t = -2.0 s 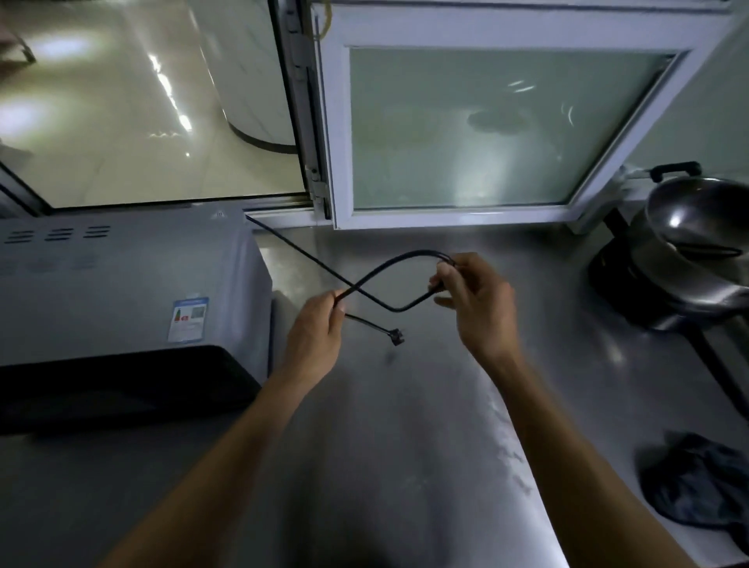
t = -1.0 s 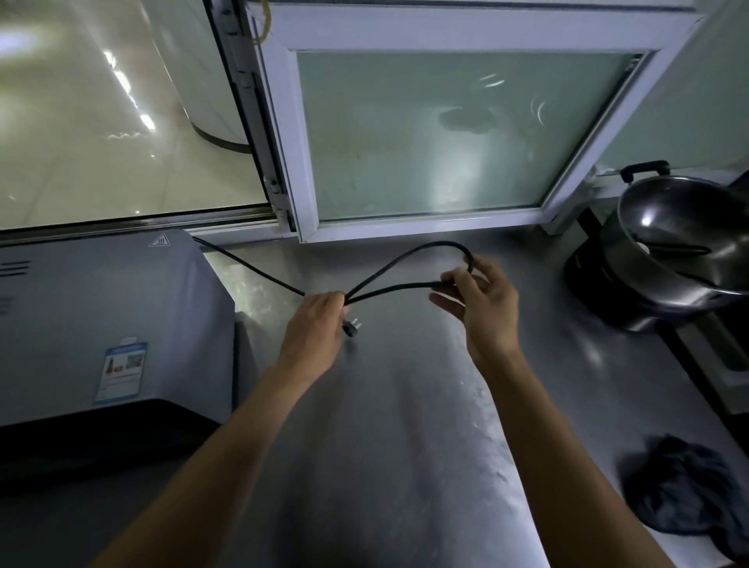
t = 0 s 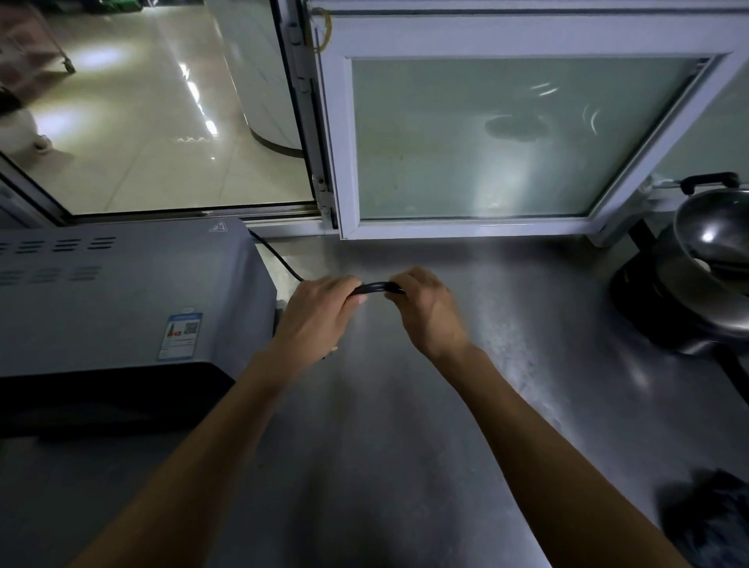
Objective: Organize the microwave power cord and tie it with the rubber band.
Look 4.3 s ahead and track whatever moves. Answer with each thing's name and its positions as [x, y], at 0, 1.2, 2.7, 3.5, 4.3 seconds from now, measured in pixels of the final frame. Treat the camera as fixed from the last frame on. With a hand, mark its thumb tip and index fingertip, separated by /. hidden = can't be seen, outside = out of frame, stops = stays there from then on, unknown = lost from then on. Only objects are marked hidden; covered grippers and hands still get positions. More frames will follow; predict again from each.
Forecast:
black power cord: [374, 287] [351, 259] [308, 228] [273, 129] [274, 132]
left hand: [360, 293]/[353, 294] [363, 281]/[347, 265] [309, 248]/[308, 263] [276, 144]/[281, 166] [277, 149]/[285, 165]
right hand: [393, 292]/[396, 291] [374, 252]/[368, 250] [346, 199]/[336, 205] [317, 60]/[333, 41] [331, 20]/[325, 41]

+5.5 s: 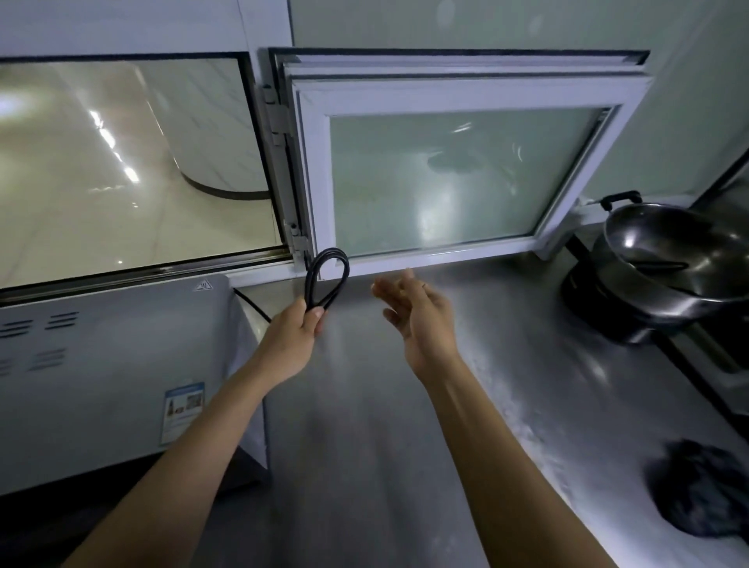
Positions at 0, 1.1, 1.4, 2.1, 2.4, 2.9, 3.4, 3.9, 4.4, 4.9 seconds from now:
black power cord: [317, 290] [331, 317] [332, 321] [328, 305] [307, 297] [308, 303] [313, 307] [302, 305] [296, 300] [309, 307]
yellow rubber band: hidden [354, 286] [345, 292] [314, 321] [319, 320] [323, 329] [314, 334] [317, 344] [327, 341] [334, 333]
left hand: [314, 307]/[312, 327] [325, 326]/[317, 340] [328, 330]/[325, 338] [323, 318]/[330, 322] [303, 312]/[305, 331] [306, 313]/[309, 329] [309, 319]/[316, 333] [303, 316]/[305, 337] [299, 310]/[306, 326] [307, 321]/[316, 332]
right hand: [404, 272]/[391, 283] [343, 304]/[358, 261] [334, 310]/[347, 284] [321, 321]/[322, 315] [344, 327]/[335, 334] [352, 352]/[330, 365] [332, 349]/[330, 362] [318, 391]/[317, 388] [351, 331]/[322, 319] [371, 305]/[348, 313]

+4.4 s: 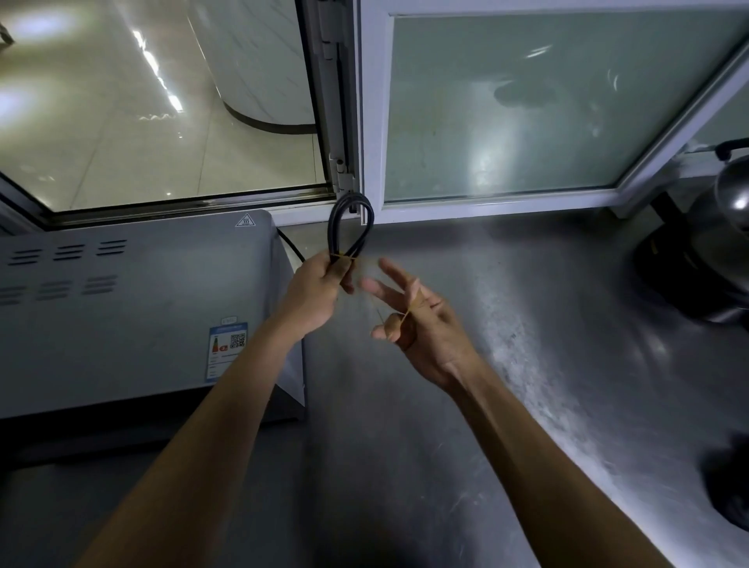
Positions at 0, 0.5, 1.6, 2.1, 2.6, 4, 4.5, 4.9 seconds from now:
black power cord: [343, 244] [356, 253] [390, 304] [389, 295] [389, 293] [391, 296] [398, 301] [390, 293]
yellow rubber band: [377, 293] [382, 283] [399, 305] [387, 297] [383, 293] [386, 296] [394, 302] [386, 292]
left hand: [345, 255]/[352, 274] [354, 268]/[362, 281] [366, 312]/[375, 304] [364, 305]/[371, 299] [373, 294]/[372, 298] [381, 298]/[375, 302] [388, 312]/[382, 304] [382, 302]/[380, 294]
right hand: [404, 284]/[371, 268] [427, 256]/[397, 263] [407, 269]/[408, 297] [399, 266]/[402, 287] [409, 275]/[411, 281] [411, 294]/[414, 294] [425, 308]/[427, 296] [415, 299]/[419, 290]

